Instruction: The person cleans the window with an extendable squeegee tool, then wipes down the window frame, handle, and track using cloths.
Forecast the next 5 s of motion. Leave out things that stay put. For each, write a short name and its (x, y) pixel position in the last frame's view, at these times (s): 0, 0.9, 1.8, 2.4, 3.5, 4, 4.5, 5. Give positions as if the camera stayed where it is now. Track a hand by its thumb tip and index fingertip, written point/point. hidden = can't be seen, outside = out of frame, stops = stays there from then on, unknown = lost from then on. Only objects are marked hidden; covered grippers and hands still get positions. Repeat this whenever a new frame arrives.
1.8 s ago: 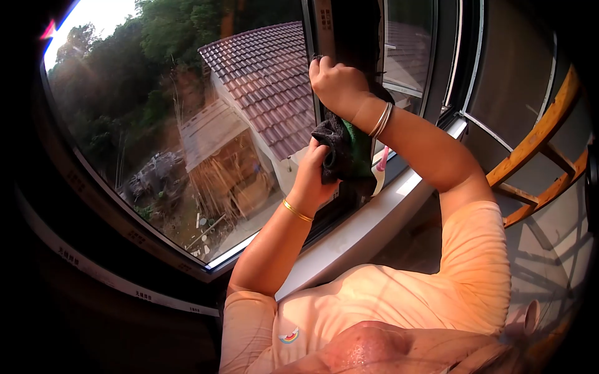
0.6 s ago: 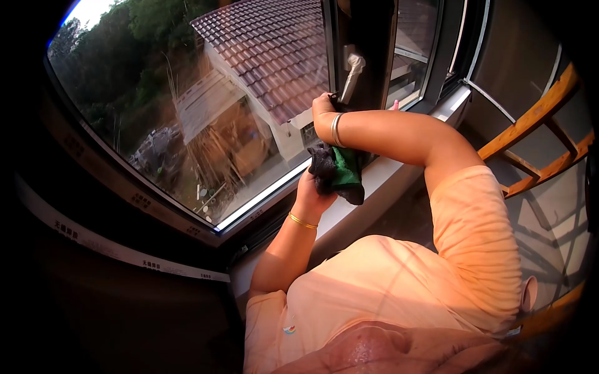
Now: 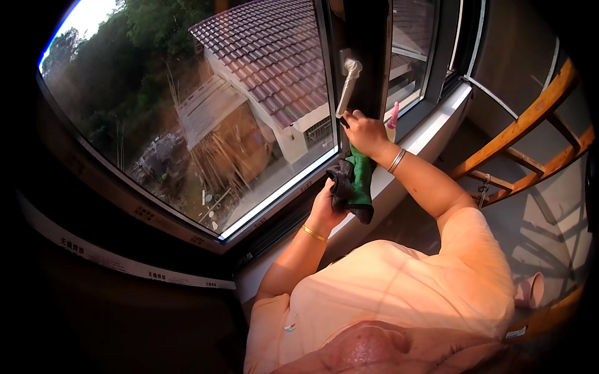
green and dark gray cloth bundle: (353, 183) (344, 203) (341, 198) (338, 199) (275, 263) (258, 288) (271, 270) (264, 275)
left hand: (336, 178)/(344, 170) (329, 192)/(339, 189) (324, 189)/(338, 186) (322, 194)/(331, 188) (257, 267)/(266, 255) (238, 296)/(241, 283) (255, 278)/(253, 268) (248, 278)/(252, 267)
right hand: (346, 129)/(346, 117) (341, 164)/(341, 156) (334, 154)/(341, 154) (337, 155)/(342, 153) (265, 218)/(263, 208) (234, 256)/(231, 252) (247, 237)/(247, 236) (242, 243)/(244, 241)

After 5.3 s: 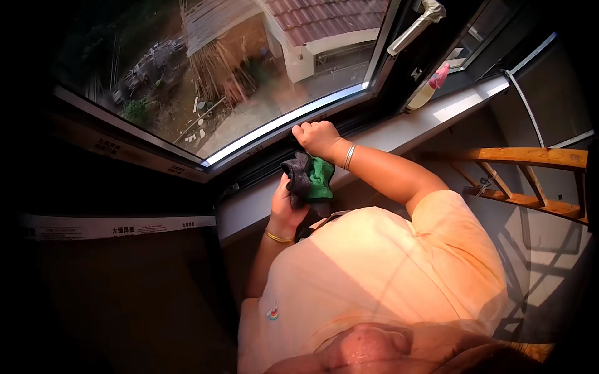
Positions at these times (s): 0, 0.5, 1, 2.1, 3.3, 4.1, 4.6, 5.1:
green and dark gray cloth bundle: (310, 179) (371, 141) (373, 141) (376, 143) (267, 203) (270, 193) (358, 139) (374, 121)
left hand: (295, 177)/(298, 161) (363, 126)/(369, 122) (356, 133)/(365, 128) (366, 139)/(368, 127) (251, 210)/(257, 196) (255, 195)/(265, 179) (345, 132)/(358, 129) (366, 111)/(379, 108)
right hand: (302, 136)/(303, 134) (375, 104)/(379, 101) (377, 101)/(377, 94) (373, 96)/(374, 96) (249, 167)/(249, 154) (273, 159)/(269, 156) (380, 102)/(386, 101) (386, 79)/(384, 79)

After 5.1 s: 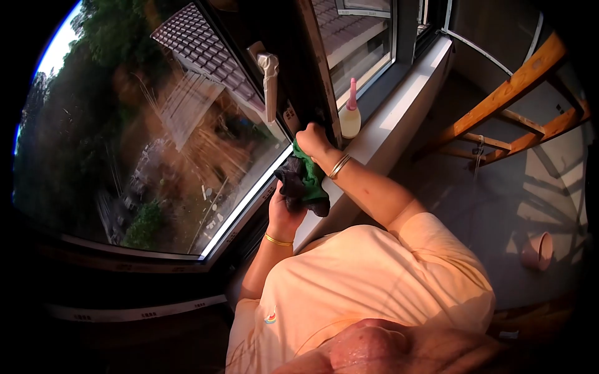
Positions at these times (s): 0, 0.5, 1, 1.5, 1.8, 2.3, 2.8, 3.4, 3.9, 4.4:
green and dark gray cloth bundle: (303, 179) (292, 171) (285, 135) (284, 137) (280, 141) (276, 147) (272, 153) (272, 164) (301, 167) (277, 150)
left hand: (284, 179)/(296, 169) (260, 192)/(275, 170) (252, 155)/(261, 127) (258, 158)/(264, 130) (255, 166)/(257, 135) (256, 174)/(258, 142) (254, 179)/(255, 146) (254, 191)/(254, 159) (277, 188)/(284, 159) (258, 183)/(255, 150)
right hand: (302, 134)/(304, 131) (292, 80)/(296, 70) (256, 43)/(252, 38) (255, 45)/(256, 38) (256, 47)/(262, 40) (248, 62)/(256, 51) (250, 59)/(243, 59) (249, 82)/(253, 75) (270, 89)/(285, 100) (257, 42)/(267, 37)

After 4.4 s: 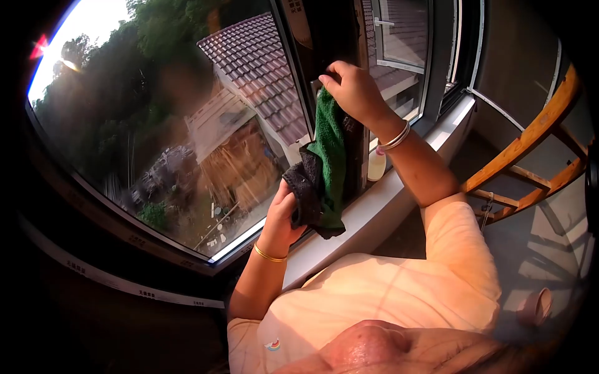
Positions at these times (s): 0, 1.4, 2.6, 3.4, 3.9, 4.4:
green and dark gray cloth bundle: (322, 170) (347, 125) (340, 160) (343, 151) (343, 149) (351, 116)
casement window with handle: (173, 122) (173, 122) (173, 122) (173, 122) (173, 122) (195, 135)
left hand: (301, 194)/(303, 167) (334, 136)/(345, 121) (315, 153)/(331, 139) (310, 147)/(326, 134) (309, 124)/(342, 115) (321, 95)/(350, 87)
right hand: (323, 80)/(330, 77) (307, 42)/(306, 31) (321, 121)/(321, 121) (333, 96)/(343, 94) (322, 99)/(340, 106) (340, 75)/(331, 69)

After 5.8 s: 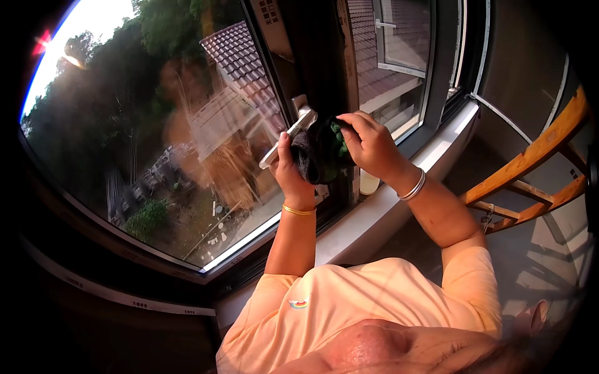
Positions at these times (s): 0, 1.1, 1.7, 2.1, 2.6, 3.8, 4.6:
green and dark gray cloth bundle: (322, 150) (279, 130) (268, 143) (272, 126) (270, 136) (277, 125) (293, 169)
casement window with handle: (159, 131) (144, 136) (187, 207) stops
left hand: (281, 137)/(290, 132) (247, 103)/(258, 110) (240, 153)/(251, 149) (270, 136)/(270, 129) (268, 139)/(270, 132) (269, 136)/(272, 131) (291, 181)/(296, 179)
right hand: (346, 129)/(342, 117) (291, 144)/(293, 123) (272, 76)/(275, 76) (254, 60)/(257, 67) (242, 69)/(247, 64) (263, 57)/(262, 56) (290, 118)/(283, 126)

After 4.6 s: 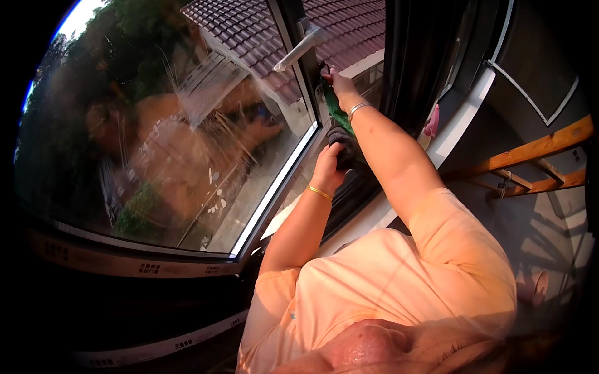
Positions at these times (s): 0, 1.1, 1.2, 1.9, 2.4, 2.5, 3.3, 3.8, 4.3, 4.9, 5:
green and dark gray cloth bundle: (339, 129) (315, 185) (315, 191) (288, 230) (287, 245) (296, 229) (310, 245) (322, 238) (331, 159) (362, 137) (362, 140)
left hand: (340, 143)/(346, 140) (305, 181)/(310, 177) (301, 188)/(308, 181) (265, 241)/(271, 226) (270, 258)/(273, 241) (286, 244)/(283, 228) (292, 253)/(298, 241) (308, 240)/(312, 229) (305, 169)/(314, 143) (349, 136)/(354, 101) (365, 142)/(364, 106)
right hand: (330, 68)/(320, 77) (316, 149)/(311, 151) (309, 160)/(304, 160) (278, 197)/(269, 197) (276, 206)/(272, 211) (281, 192)/(276, 193) (284, 232)/(283, 233) (294, 221)/(292, 218) (379, 168)/(378, 160) (404, 145)/(393, 134) (395, 149)/(382, 138)

